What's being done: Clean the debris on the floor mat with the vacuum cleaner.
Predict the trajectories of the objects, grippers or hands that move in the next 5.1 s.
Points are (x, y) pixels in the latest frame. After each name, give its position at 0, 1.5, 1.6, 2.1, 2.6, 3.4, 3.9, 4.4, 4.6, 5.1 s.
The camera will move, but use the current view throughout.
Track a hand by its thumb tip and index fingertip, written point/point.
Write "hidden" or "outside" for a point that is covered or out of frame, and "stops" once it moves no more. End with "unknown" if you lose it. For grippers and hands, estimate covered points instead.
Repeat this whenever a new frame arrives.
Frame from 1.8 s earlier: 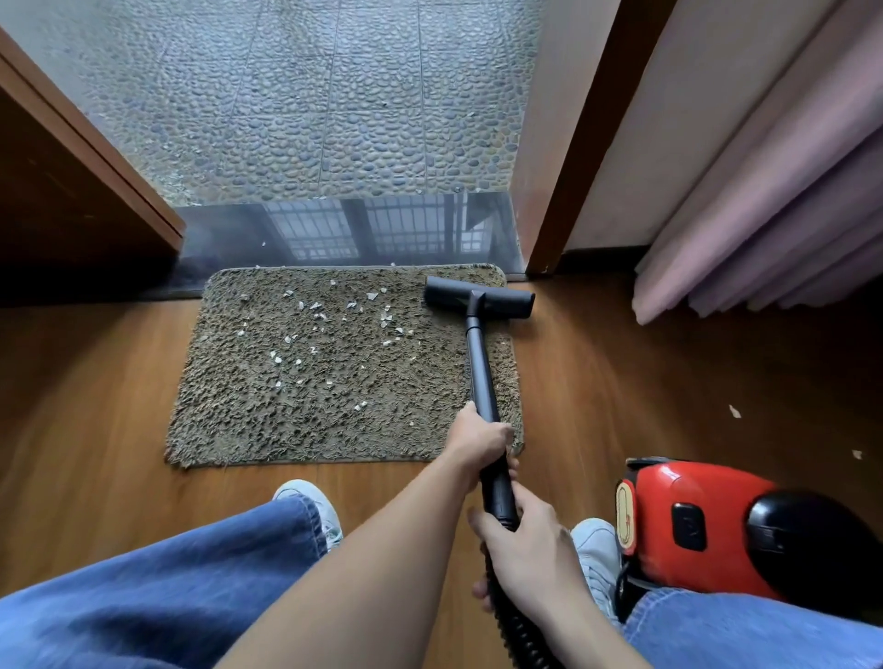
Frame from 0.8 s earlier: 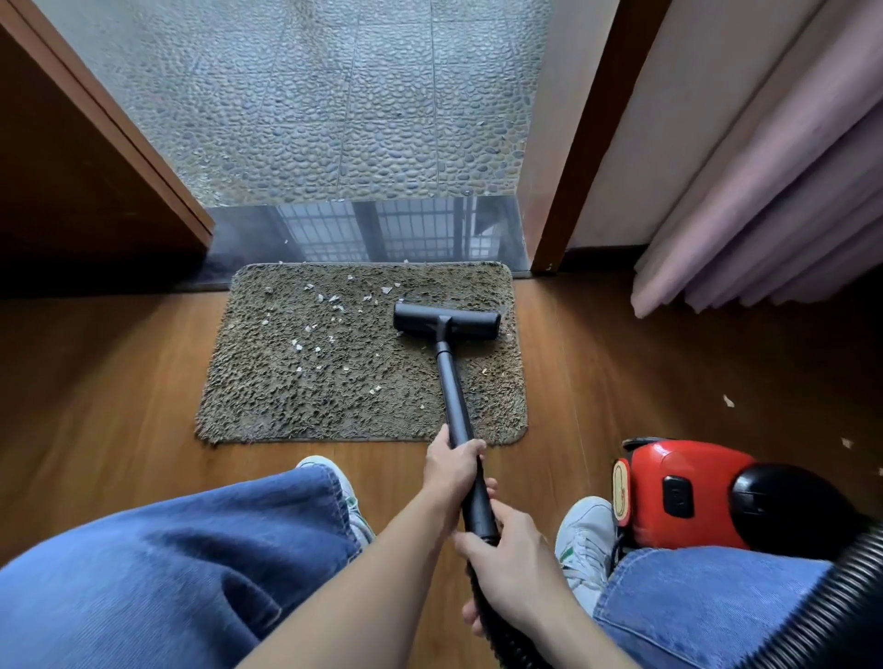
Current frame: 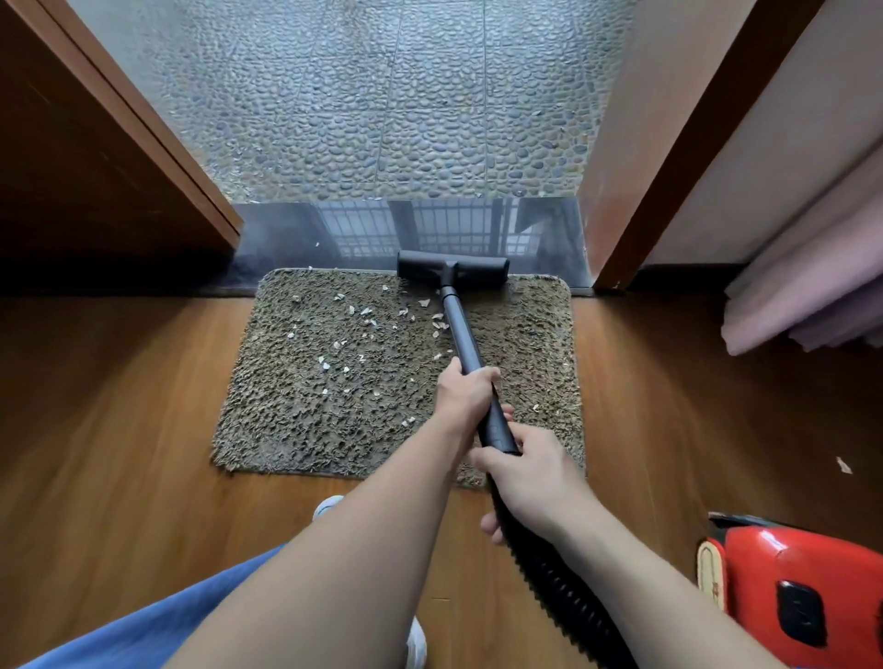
black vacuum cleaner wand with floor nozzle and hose: (465, 345) (452, 485) (451, 482) (435, 409) (439, 393) (417, 497) (376, 408) (367, 395) (376, 434) (351, 492)
left hand: (493, 378)/(483, 374) (496, 557)/(464, 516) (497, 555)/(466, 517) (470, 459)/(449, 437) (469, 438)/(459, 429) (465, 568)/(459, 546) (422, 452)/(405, 432) (412, 436)/(389, 419) (425, 478)/(395, 452) (421, 544)/(385, 515)
right hand: (476, 455)/(480, 456) outside/(475, 656) outside/(477, 633) (459, 578)/(458, 567) (454, 545)/(460, 546) outside (409, 562)/(413, 560) (391, 543)/(405, 542) (398, 631)/(416, 604) outside

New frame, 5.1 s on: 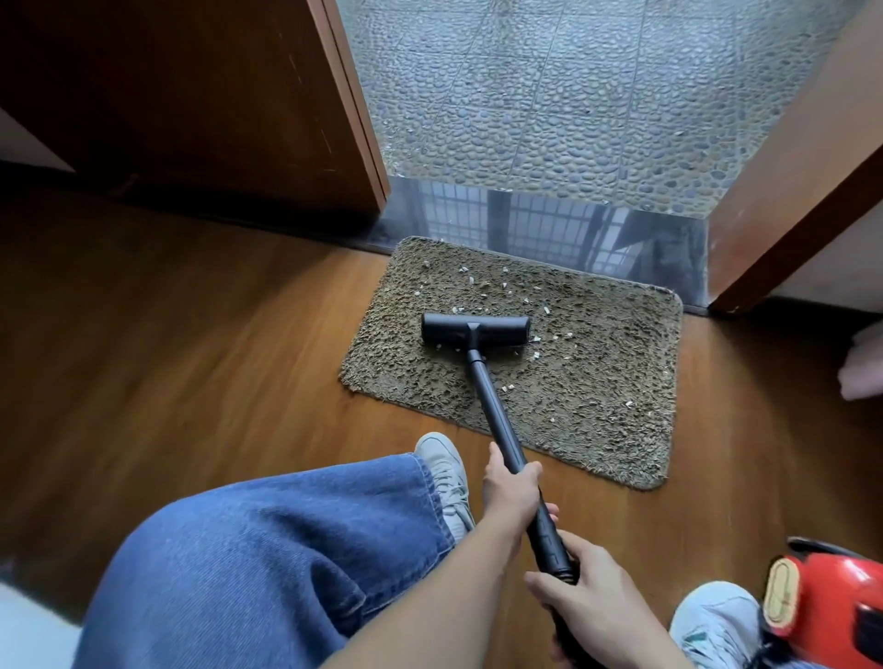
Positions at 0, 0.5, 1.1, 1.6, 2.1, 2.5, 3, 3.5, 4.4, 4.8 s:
black vacuum cleaner wand with floor nozzle and hose: (494, 411) (481, 346) (481, 314) (479, 366) (464, 422) (465, 378) (461, 360) (450, 499) (421, 393) (417, 406)
left hand: (535, 470)/(500, 445) (514, 397)/(480, 374) (512, 357)/(481, 340) (511, 422)/(484, 401) (510, 483)/(479, 460) (497, 435)/(464, 410) (495, 406)/(467, 389) (502, 553)/(487, 527) (464, 440)/(448, 420) (462, 456)/(443, 430)
right hand: (530, 585)/(524, 552) (493, 463)/(488, 443) (492, 413)/(498, 411) (495, 501)/(487, 475) (489, 601)/(480, 544) (490, 522)/(479, 478) (478, 483)/(481, 471) outside (432, 521)/(436, 501) (432, 557)/(432, 522)

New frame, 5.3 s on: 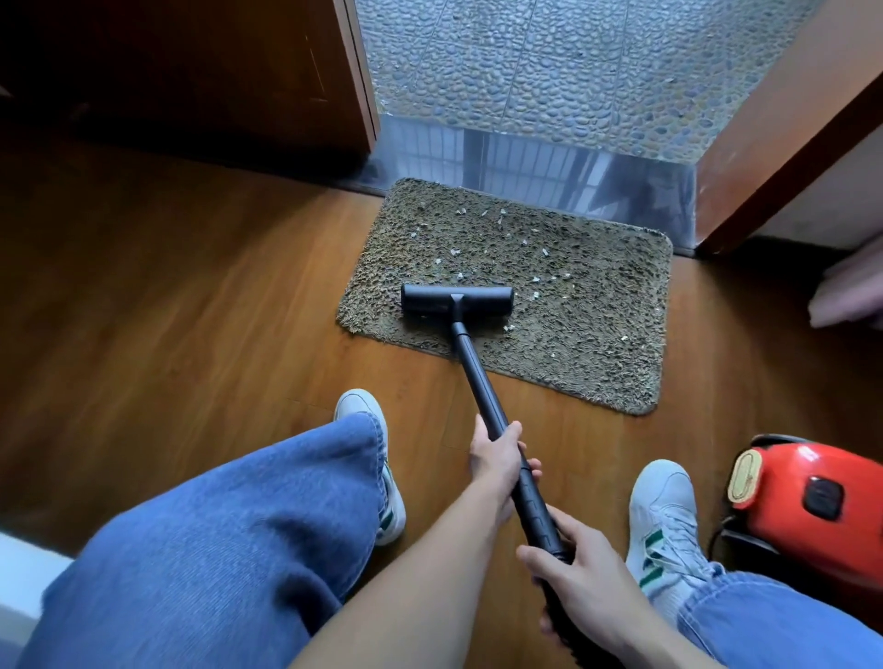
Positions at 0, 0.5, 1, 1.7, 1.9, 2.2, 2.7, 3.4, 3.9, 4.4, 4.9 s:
black vacuum cleaner wand with floor nozzle and hose: (479, 386) (485, 312) (481, 305) (456, 408) (454, 400) (452, 384) (455, 361) (476, 401) (474, 329) (470, 345) (472, 367)
left hand: (516, 430)/(491, 416) (508, 355)/(504, 348) (508, 343)/(498, 339) (492, 446)/(487, 440) (487, 436)/(479, 429) (482, 418)/(465, 411) (488, 396)/(479, 392) (505, 439)/(501, 437) (498, 373)/(495, 374) (497, 391)/(495, 391) (499, 406)/(496, 405)
right hand: (520, 555)/(514, 497) (505, 438)/(499, 421) (504, 420)/(502, 413) (511, 576)/(500, 545) (501, 557)/(496, 536) (491, 532)/(490, 514) (495, 496)/(495, 487) (509, 566)/(504, 525) (500, 457)/(489, 436) (497, 483)/(488, 455) (494, 505)/(490, 476)

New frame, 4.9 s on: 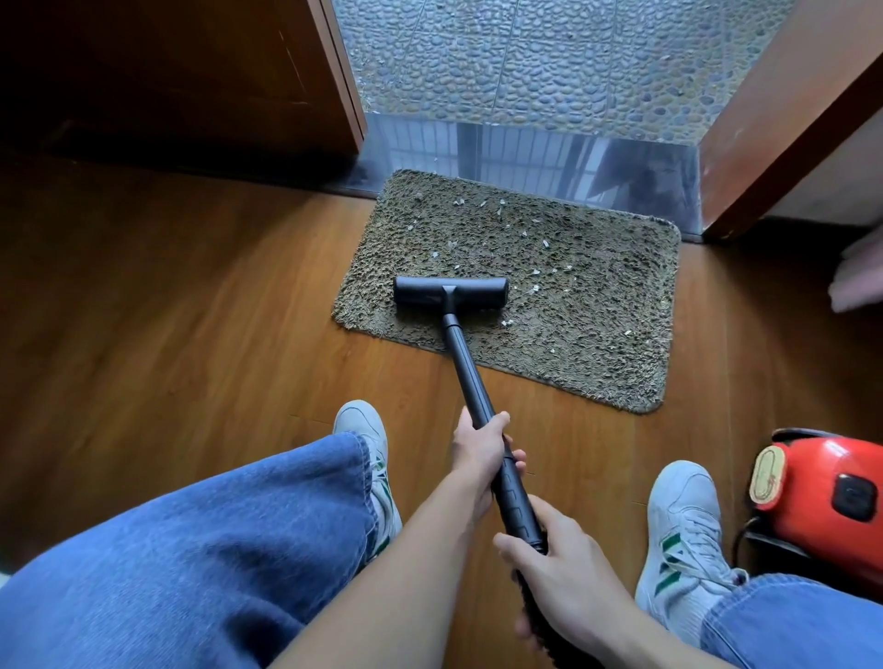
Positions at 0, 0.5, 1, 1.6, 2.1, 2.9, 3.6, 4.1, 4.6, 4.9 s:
black vacuum cleaner wand with floor nozzle and hose: (470, 379) (460, 311) (454, 348) (454, 335) (502, 394) (512, 361) (552, 472) (540, 417) (545, 450) (556, 395)
left hand: (502, 417)/(499, 415) (495, 343)/(492, 348) (495, 389)/(495, 392) (487, 376)/(488, 381) (535, 440)/(534, 447) (537, 399)/(534, 409) (571, 516)/(570, 532) (556, 464)/(554, 480) (562, 501)/(560, 516) (567, 442)/(565, 456)
right hand: (500, 532)/(495, 499) (492, 426)/(491, 422) (496, 490)/(493, 482) (491, 472)/(484, 459) (536, 570)/(525, 535) (530, 506)/(532, 497) outside/(558, 627) (539, 592)/(542, 554) (539, 642)/(543, 604) (549, 562)/(545, 525)

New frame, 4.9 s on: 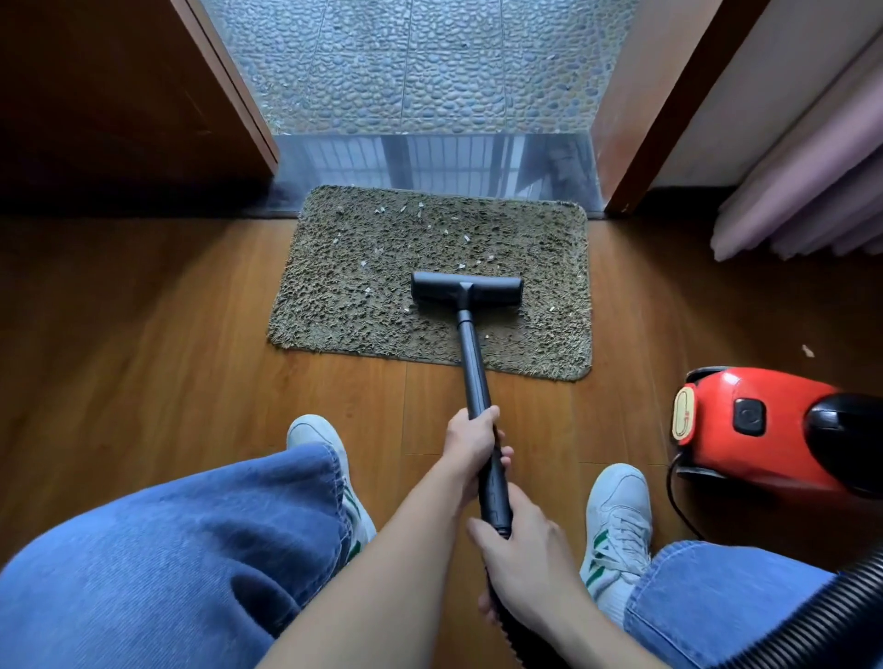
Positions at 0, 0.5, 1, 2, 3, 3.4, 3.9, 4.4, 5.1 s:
black vacuum cleaner wand with floor nozzle and hose: (475, 371) (472, 306) (471, 341) (457, 317) (518, 324) (514, 288) (493, 331) (473, 311) (472, 271)
left hand: (496, 414)/(495, 427) (490, 347)/(489, 353) (495, 383)/(493, 393) (480, 357)/(478, 365) (535, 368)/(534, 379) (529, 329)/(526, 338) (515, 376)/(514, 388) (500, 353)/(499, 363) (494, 311)/(489, 318)
right hand: (480, 521)/(477, 490) (472, 420)/(473, 419) (481, 474)/(483, 468) (462, 437)/(466, 436) (526, 448)/(522, 418) (516, 400)/(518, 394) (507, 467)/(501, 443) (481, 428)/(479, 403) (475, 372)/(479, 375)

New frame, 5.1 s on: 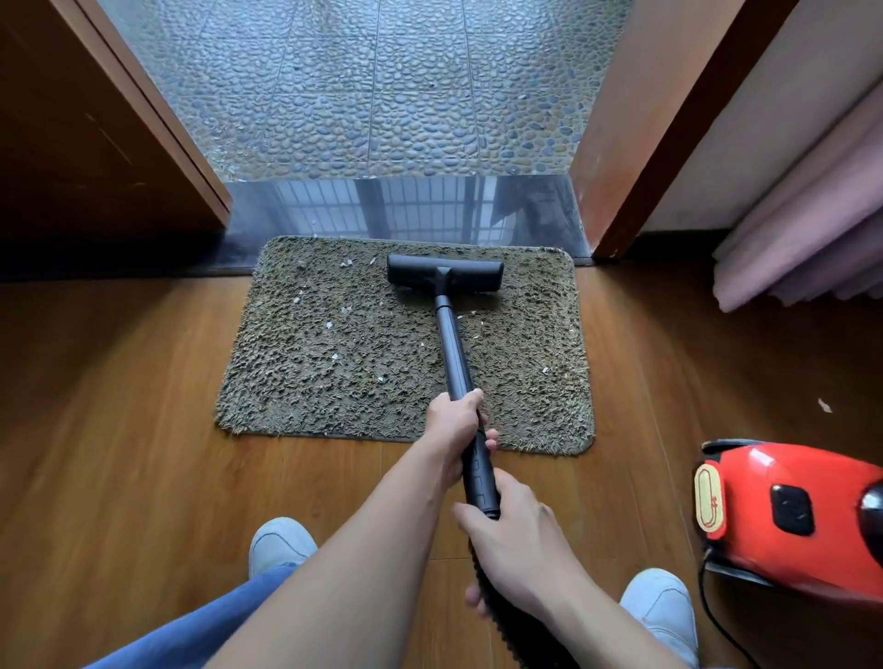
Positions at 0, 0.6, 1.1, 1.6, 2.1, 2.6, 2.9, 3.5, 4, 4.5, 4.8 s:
black vacuum cleaner wand with floor nozzle and hose: (454, 356) (402, 456) (331, 501) (303, 416) (297, 381) (335, 456) (334, 420) (329, 362) (313, 454) (338, 382) (329, 322)
left hand: (482, 397)/(477, 406) (442, 505)/(441, 520) (388, 540)/(392, 555) (358, 451)/(360, 462) (346, 411)/(348, 422) (392, 493)/(394, 503) (384, 455)/(388, 467) (373, 395)/(373, 404) (377, 485)/(380, 498) (385, 427)/(388, 438) (376, 367)/(378, 381)
right hand: (465, 507)/(471, 507) (422, 660)/(432, 604) outside (329, 591)/(328, 597) (309, 528)/(320, 539) outside/(355, 662) (367, 598)/(364, 604) (355, 496)/(363, 504) (361, 656)/(373, 667) (370, 531)/(367, 487) (364, 445)/(360, 414)

